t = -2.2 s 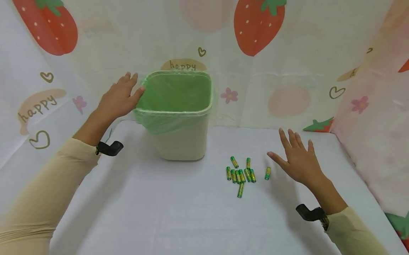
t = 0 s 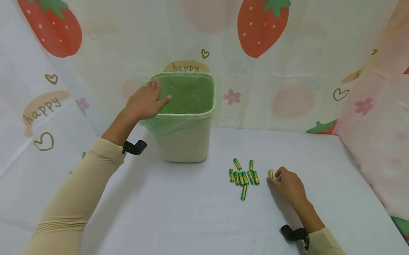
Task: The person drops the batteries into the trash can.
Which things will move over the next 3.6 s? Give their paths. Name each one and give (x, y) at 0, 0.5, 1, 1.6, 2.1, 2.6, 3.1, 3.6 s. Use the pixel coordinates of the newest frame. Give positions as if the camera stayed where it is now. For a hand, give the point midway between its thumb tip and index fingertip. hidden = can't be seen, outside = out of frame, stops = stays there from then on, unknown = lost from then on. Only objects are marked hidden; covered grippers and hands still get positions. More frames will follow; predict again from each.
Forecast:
green and yellow battery: (271, 175) (271, 175) (271, 171) (265, 159) (259, 147) (248, 136) (239, 120) (223, 106)
right hand: (265, 176) (267, 177) (267, 173) (261, 161) (257, 150) (247, 140) (239, 124) (225, 110)

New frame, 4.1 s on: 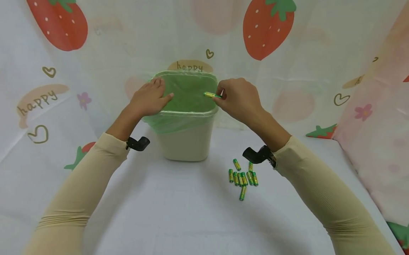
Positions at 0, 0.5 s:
green and yellow battery: (212, 95) (198, 93)
right hand: (212, 102) (199, 98)

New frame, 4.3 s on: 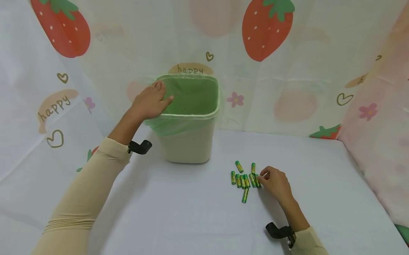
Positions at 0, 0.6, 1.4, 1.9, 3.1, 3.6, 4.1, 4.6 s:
green and yellow battery: (258, 181) (257, 181) (260, 180) (262, 180) (255, 155) (248, 142) (245, 134) (237, 123)
right hand: (253, 174) (252, 177) (254, 178) (254, 177) (250, 156) (244, 144) (240, 135) (234, 126)

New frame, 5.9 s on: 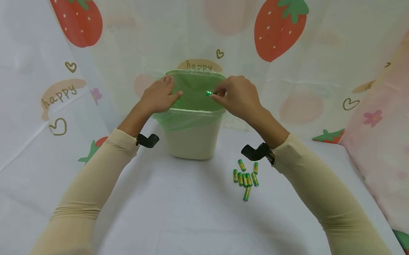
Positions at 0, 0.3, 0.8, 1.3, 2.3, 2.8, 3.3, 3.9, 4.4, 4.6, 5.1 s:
green and yellow battery: (212, 94) (205, 94) (201, 94) hidden hidden hidden hidden hidden hidden hidden hidden
right hand: (208, 99) (202, 98) (198, 98) (202, 94) (222, 105) (233, 117) (240, 133) (246, 147) (251, 154) (251, 157) (254, 161)

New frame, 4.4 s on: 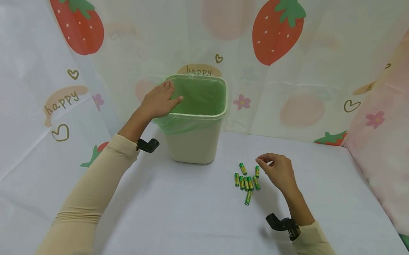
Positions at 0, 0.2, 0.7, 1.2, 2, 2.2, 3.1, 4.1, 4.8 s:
green and yellow battery: (257, 171) (257, 171) (257, 171) (257, 171) (258, 171) (258, 172) (260, 171) (256, 161) (257, 140)
right hand: (251, 157) (252, 161) (255, 164) (255, 167) (253, 169) (254, 170) (256, 172) (253, 163) (255, 143)

